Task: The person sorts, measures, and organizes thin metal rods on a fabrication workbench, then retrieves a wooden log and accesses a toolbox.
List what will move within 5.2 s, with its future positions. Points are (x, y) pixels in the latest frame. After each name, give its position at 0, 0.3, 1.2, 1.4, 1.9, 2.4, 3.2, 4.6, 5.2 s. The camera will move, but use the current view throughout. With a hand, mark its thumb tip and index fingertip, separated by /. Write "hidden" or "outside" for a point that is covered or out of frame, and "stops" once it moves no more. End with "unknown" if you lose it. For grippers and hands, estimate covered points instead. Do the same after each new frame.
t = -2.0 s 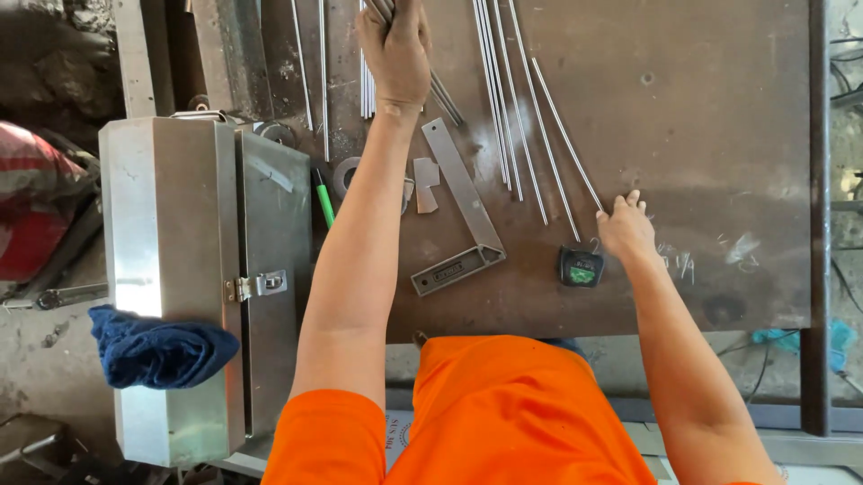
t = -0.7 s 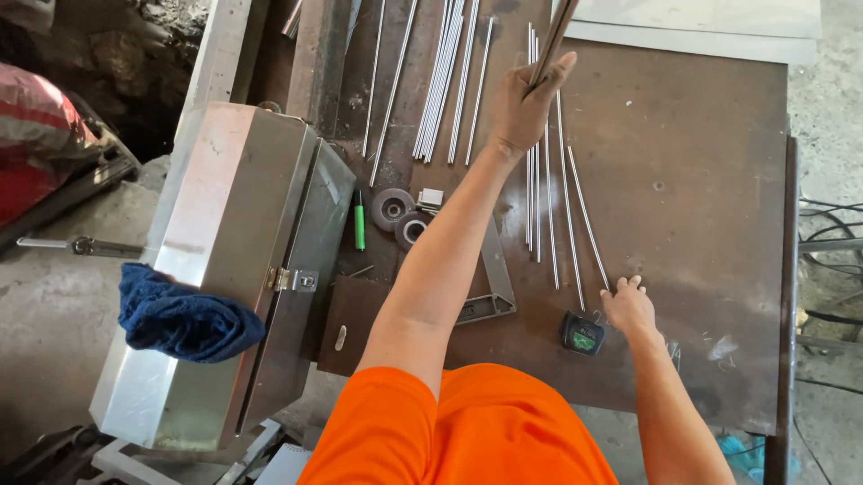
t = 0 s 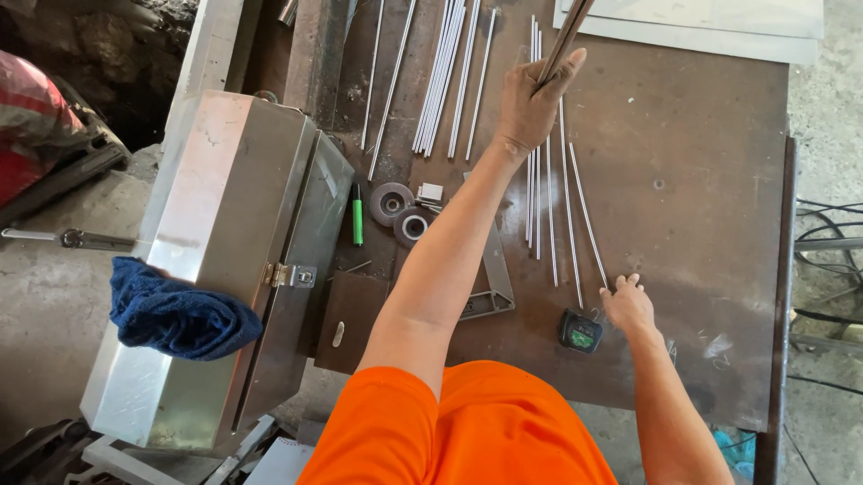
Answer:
bundle of thin metal rods: (556, 57) (558, 60) (543, 201) (553, 198) (543, 190) (549, 201) (545, 182) (527, 199) (521, 200)
pair of thin metal rods: hidden hidden hidden hidden (439, 56) (437, 60) (490, 106) (502, 200) (502, 196)
left hand: (576, 59)/(549, 103) (581, 56)/(552, 103) (542, 126)/(545, 159) (463, 128)/(454, 135) (424, 130)/(425, 135) (426, 122)/(415, 120) (497, 157)/(489, 176) (497, 273)/(504, 281) (496, 268)/(507, 270)
right hand: (604, 289)/(624, 274) (605, 287)/(623, 277) (553, 257)/(553, 278) (562, 249)/(561, 272) (551, 231)/(546, 252) (557, 238)/(554, 260) (550, 219)/(547, 241) (509, 221)/(514, 231) (502, 227)/(508, 233)

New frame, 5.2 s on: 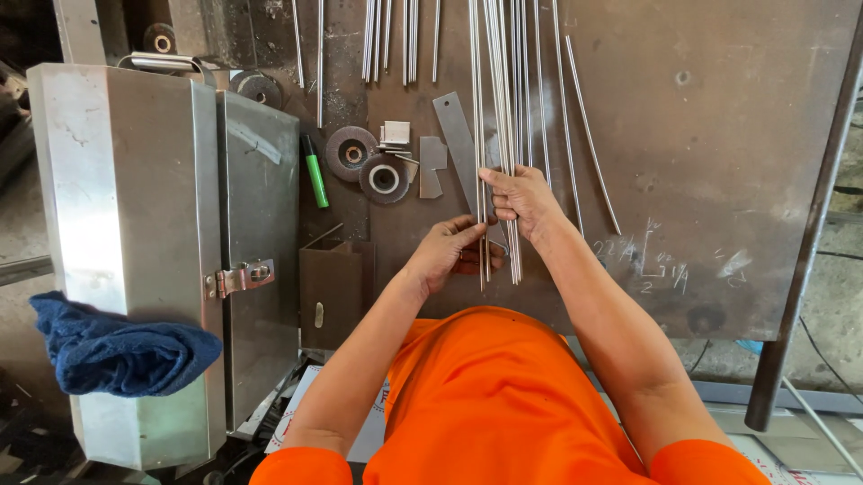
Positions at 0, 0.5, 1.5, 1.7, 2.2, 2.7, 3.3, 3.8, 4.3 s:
bundle of thin metal rods: (504, 135) (503, 121) (502, 124) (502, 120) (506, 125) (511, 126) stops
pair of thin metal rods: (479, 135) (477, 129) (470, 132) (457, 114) (324, 32) outside outside outside outside
left hand: (480, 224)/(494, 222) (478, 224)/(492, 227) (463, 207)/(481, 227) (450, 206)/(462, 226) (337, 119)/(354, 144) (316, 101)/(303, 94) (298, 66)/(300, 73) (277, 9)/(284, 28) (310, 65)/(303, 69)
right hand: (484, 172)/(492, 178) (483, 172)/(493, 177) (481, 173)/(496, 178) (483, 168)/(498, 177) (490, 170)/(496, 180) (499, 170)/(504, 181) (501, 169)/(505, 182) stops

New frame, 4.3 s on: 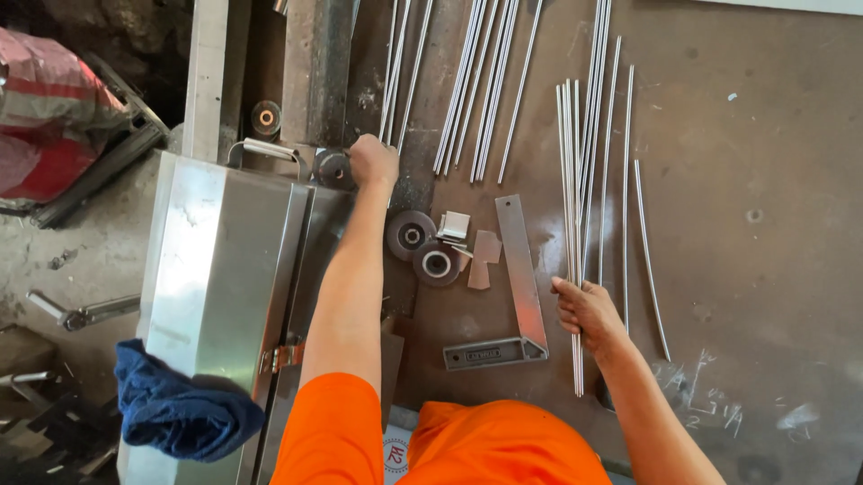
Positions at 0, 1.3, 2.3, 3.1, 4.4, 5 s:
pair of thin metal rods: (394, 61) (383, 84) (387, 70) stops
thin metal rod: hidden hidden hidden (498, 76) (552, 47) (574, 245)
left hand: (388, 148)/(381, 150) (374, 127)/(373, 119) (381, 111)/(372, 102) (490, 139)/(479, 140) (545, 59)/(566, 67) (568, 357)/(555, 347)

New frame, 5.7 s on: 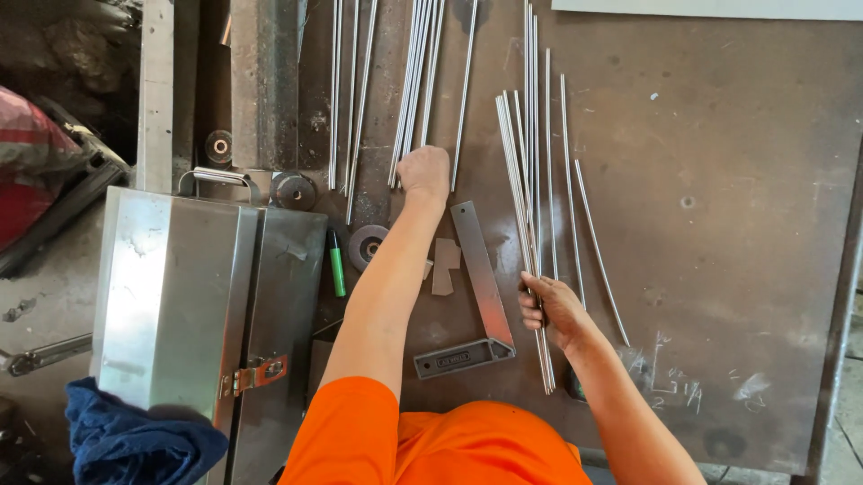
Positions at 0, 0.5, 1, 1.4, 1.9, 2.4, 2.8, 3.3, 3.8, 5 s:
bundle of thin metal rods: (529, 242) (527, 246) (526, 249) (521, 245) (528, 243) (525, 242) (524, 244) (521, 242) (518, 241) (790, 311)
thin metal rod: (433, 74) (455, 36) (456, 39) (499, 216) (504, 216) (505, 215) (499, 210) (503, 214) (496, 218) hidden
thin metal rod: hidden hidden hidden hidden (409, 77) (413, 62) (449, 23) (457, 61) (493, 217) hidden
left hand: (430, 162)/(431, 164) (440, 62)/(467, 69) (466, 69)/(475, 89) (525, 322)/(512, 325) (401, 155)/(402, 160) (409, 159)/(408, 156) (435, 39)/(450, 48) (474, 110)/(469, 130) (520, 321)/(495, 330) outside/(861, 420)
right hand: (527, 274)/(525, 288) (523, 275)/(522, 289) (524, 275)/(520, 289) (521, 273)/(510, 287) (530, 268)/(521, 287) (527, 267)/(520, 287) (525, 268)/(518, 287) (522, 269)/(517, 286) (515, 272)/(506, 287) (647, 291)/(676, 262)

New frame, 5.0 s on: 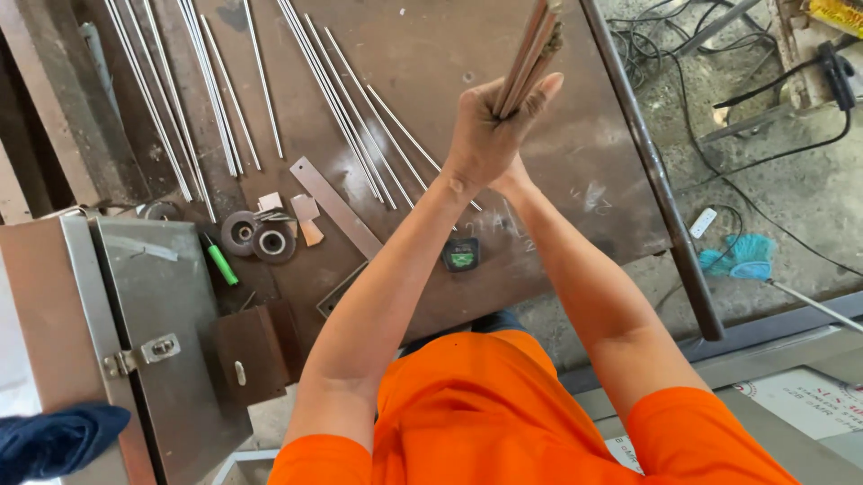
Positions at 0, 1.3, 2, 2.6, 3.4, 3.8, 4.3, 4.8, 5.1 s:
bundle of thin metal rods: (512, 94) (467, 67) (397, 102) (420, 144) (410, 146) (492, 133) (522, 93) (544, 61) (548, 70)
left hand: (552, 82)/(526, 122) (526, 26)/(508, 87) outside/(302, 60) (216, 118)/(246, 155) (348, 79)/(359, 121) (474, 65)/(478, 102) (487, 100)/(492, 128) (375, 263)/(382, 271) (370, 267)/(379, 276)
right hand: (462, 154)/(474, 121) (450, 154)/(452, 131) (604, 129)/(560, 149) (608, 163)/(632, 101) (513, 209)/(523, 192) (544, 208)/(557, 213) (554, 166)/(564, 180) (554, 92)/(571, 108) (556, 110)/(578, 94)

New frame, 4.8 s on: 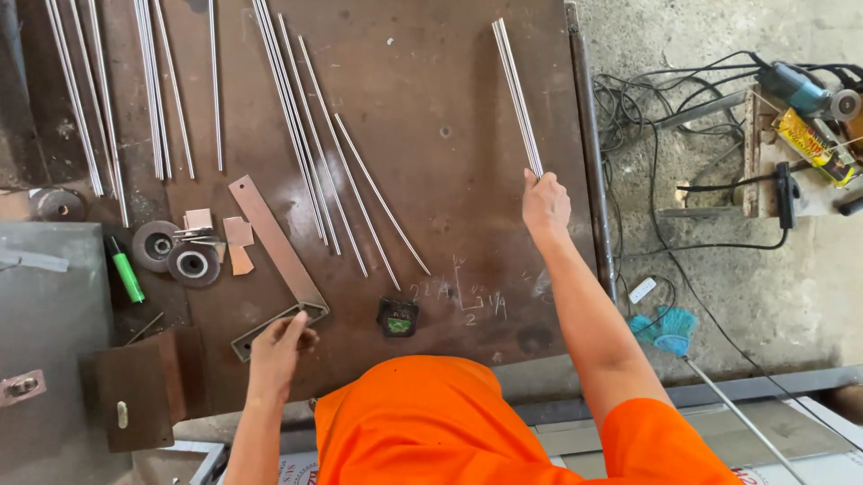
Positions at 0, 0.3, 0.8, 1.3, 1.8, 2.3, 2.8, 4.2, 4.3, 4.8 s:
bundle of thin metal rods: (526, 135) (528, 144) (536, 146) (533, 144) (540, 156) stops
black and green tape measure: (398, 318) (398, 318) (398, 318) (398, 318) (397, 317) (398, 316) (413, 325) (607, 334) (610, 335) (613, 340)
shorter thin metal rod: hidden hidden (502, 155) (470, 165) (451, 171) (465, 161) (481, 163) stops
left hand: (303, 316)/(310, 324) (297, 318)/(306, 326) (320, 317)/(317, 325) (380, 318)/(367, 313) (392, 328)/(374, 311) (399, 337)/(377, 307) (414, 325)/(395, 301) (531, 213)/(547, 177) (534, 216)/(549, 179) (534, 223)/(547, 181)
right hand: (528, 171)/(542, 188) (527, 187)/(552, 177) (523, 196)/(560, 183) (527, 201)/(565, 184) (459, 249)/(479, 242) (479, 246)/(499, 240) (425, 352)/(422, 300) (598, 347)/(603, 320) (600, 348)/(604, 322) (603, 351)/(609, 325)

